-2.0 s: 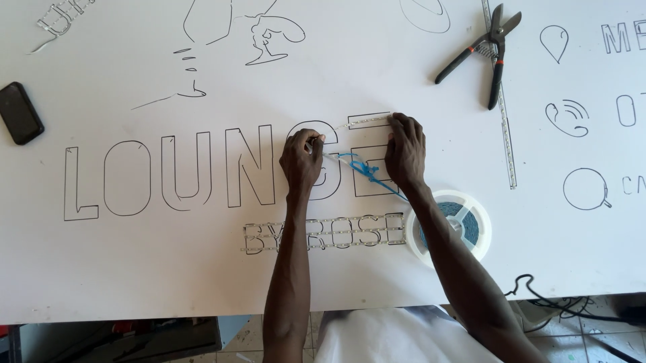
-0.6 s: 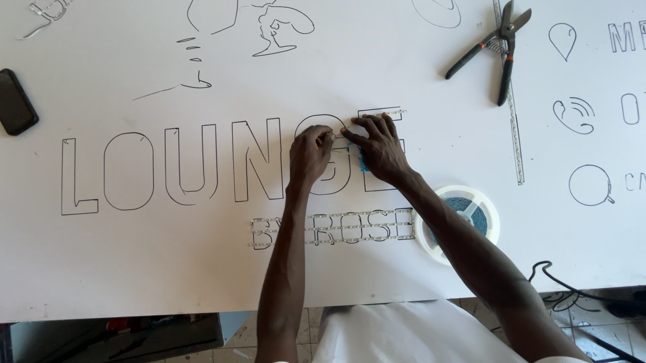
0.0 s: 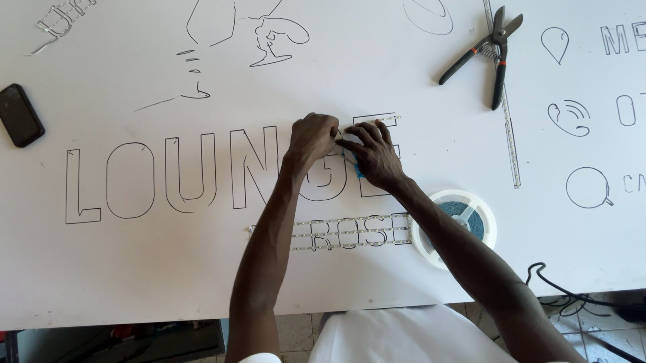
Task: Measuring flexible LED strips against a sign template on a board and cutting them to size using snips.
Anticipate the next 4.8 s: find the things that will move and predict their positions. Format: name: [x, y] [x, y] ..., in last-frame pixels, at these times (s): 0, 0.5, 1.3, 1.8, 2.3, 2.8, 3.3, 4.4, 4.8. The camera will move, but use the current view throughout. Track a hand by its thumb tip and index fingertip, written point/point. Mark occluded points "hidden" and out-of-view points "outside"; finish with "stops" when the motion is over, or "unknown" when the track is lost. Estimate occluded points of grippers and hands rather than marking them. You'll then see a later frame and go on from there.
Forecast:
white LED strip reel: [453, 229] [453, 229] [453, 229] [422, 255] [281, 214] [223, 169] stops
flexible white LED strip: [337, 138] [334, 137] [335, 154] [326, 150] [326, 150] [311, 126] [314, 119] [289, 121] [297, 125]
blue adhesive backing ribbon: [359, 169] [359, 169] [359, 169] [359, 169] [280, 150] [263, 106] [262, 113] [255, 108] [255, 98]
left hand: [329, 140]/[335, 140] [323, 134]/[332, 92] [332, 129]/[319, 124] [406, 250]/[389, 228] [282, 177]/[290, 169] [299, 125]/[311, 108] [308, 114]/[313, 113] [246, 81]/[257, 79] [257, 113]/[258, 79]
right hand: [354, 147]/[337, 141] [355, 148]/[336, 142] [377, 205]/[377, 205] [439, 226]/[441, 210] [348, 224]/[343, 213] [331, 147]/[327, 131] [328, 144]/[327, 124] [331, 145]/[326, 132] [334, 141]/[334, 128]

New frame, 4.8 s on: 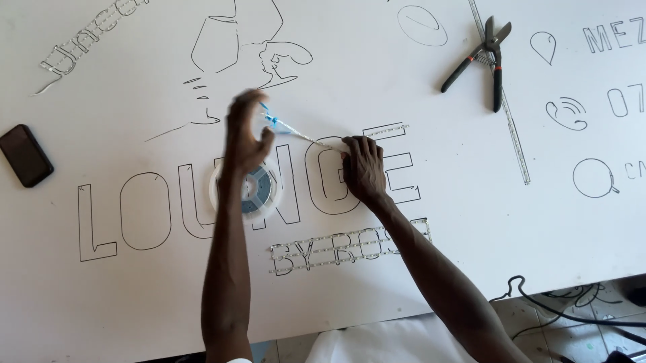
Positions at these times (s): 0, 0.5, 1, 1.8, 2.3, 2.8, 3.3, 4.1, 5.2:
flexible white LED strip: [311, 140] [341, 147] [337, 148] [342, 145] [339, 141] [336, 142] [336, 141] [317, 146] [312, 147]
left hand: [270, 133]/[270, 100] [335, 148]/[336, 141] [332, 139]/[333, 137] [340, 143]/[340, 134] [332, 138]/[335, 136] [335, 137]/[334, 138] [330, 142]/[332, 147] [296, 156]/[305, 153] [310, 169]/[314, 162]
right hand: [345, 153]/[343, 140] [353, 156]/[346, 153] [351, 158]/[345, 154] [351, 158]/[346, 155] [352, 160]/[344, 147] [353, 160]/[342, 145] [352, 159]/[340, 143] [351, 161]/[333, 146] [346, 164]/[316, 152]

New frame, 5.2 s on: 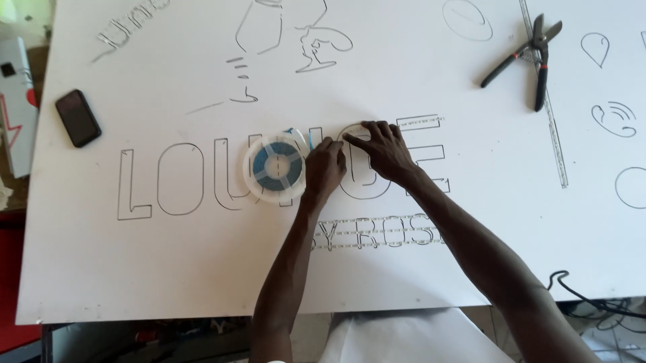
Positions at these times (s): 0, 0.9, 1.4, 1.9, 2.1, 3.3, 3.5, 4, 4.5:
white LED strip reel: [278, 166] [274, 172] [298, 187] [364, 225] [420, 211] [427, 204] stops
flexible white LED strip: [345, 131] [340, 138] [349, 139] [349, 139] [349, 139] [348, 149] [345, 149] [346, 155] [345, 159]
blue adhesive backing ribbon: [306, 139] [306, 139] [306, 139] [306, 139] [306, 139] [406, 251] [426, 265] [417, 258] [417, 258]
left hand: [340, 152]/[344, 147] [286, 174]/[280, 150] [299, 216]/[291, 212] [386, 262]/[375, 254] [392, 246]/[386, 235] [345, 195]/[348, 194] [326, 139]/[331, 139] [342, 139]/[334, 134] [342, 140]/[336, 133]
right hand: [375, 152]/[348, 137] [369, 154]/[344, 139] [335, 202]/[334, 177] [392, 219]/[390, 195] [453, 205]/[452, 181] [424, 223]/[421, 220] [468, 238]/[458, 237] [363, 189]/[363, 184] [348, 195]/[347, 182]

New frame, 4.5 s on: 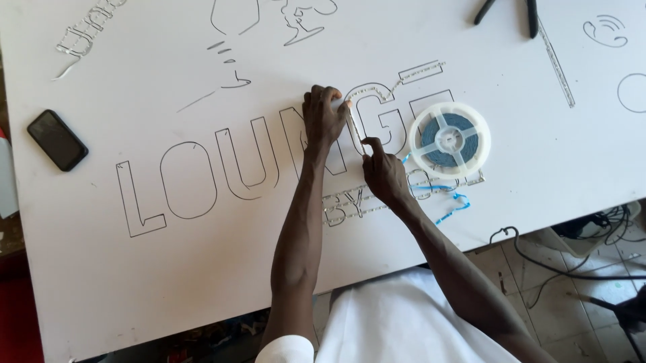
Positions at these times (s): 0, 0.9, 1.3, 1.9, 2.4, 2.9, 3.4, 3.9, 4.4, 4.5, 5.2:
flexible white LED strip: [356, 123] [361, 138] [363, 150] [368, 154] [372, 154] [380, 152] [393, 150] [397, 146] [397, 139] [397, 143] [397, 135]
blue adhesive backing ribbon: [454, 200] [457, 209] [458, 210] [459, 202] [462, 196] [449, 213] [464, 184] [557, 51] [527, 62] stops
left hand: [348, 105]/[340, 99] [355, 122]/[342, 107] [359, 138]/[348, 117] [368, 148]/[351, 125] [374, 148]/[353, 129] [381, 152]/[360, 125] [378, 153]/[377, 143] [382, 150]/[381, 147] [388, 148]/[382, 143] [387, 149]/[375, 132] [396, 144]/[369, 118]
right hand: [368, 158]/[364, 145] [375, 168]/[376, 166] [377, 173]/[378, 168] [387, 155]/[388, 158] [383, 151]/[389, 155] [395, 153]/[389, 149] [420, 133]/[419, 134] [464, 101]/[459, 83] [417, 125]/[411, 118] [416, 128]/[413, 123] [404, 122]/[401, 121]

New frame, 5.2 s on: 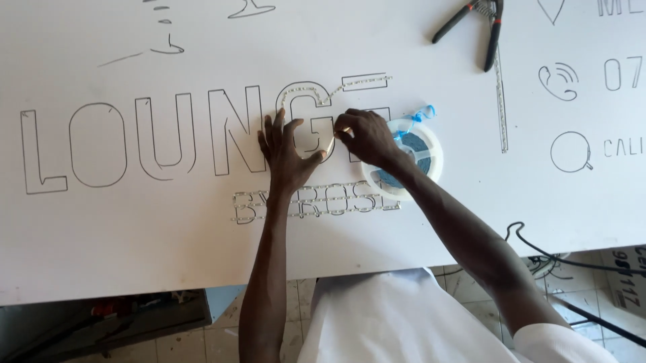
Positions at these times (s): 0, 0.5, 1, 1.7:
white LED strip reel: [402, 159] [402, 159] [402, 159] [421, 97]
flexible white LED strip: [330, 147] [327, 149] [339, 134] [333, 145]
blue adhesive backing ribbon: [422, 114] [422, 114] [422, 114] [387, 91]
left hand: [327, 157]/[304, 123] [327, 152]/[309, 129] [323, 151]/[309, 130] [348, 121]/[347, 122]
right hand: [340, 136]/[337, 135] [330, 131]/[325, 131] [365, 125]/[361, 114] [427, 152]/[406, 137]

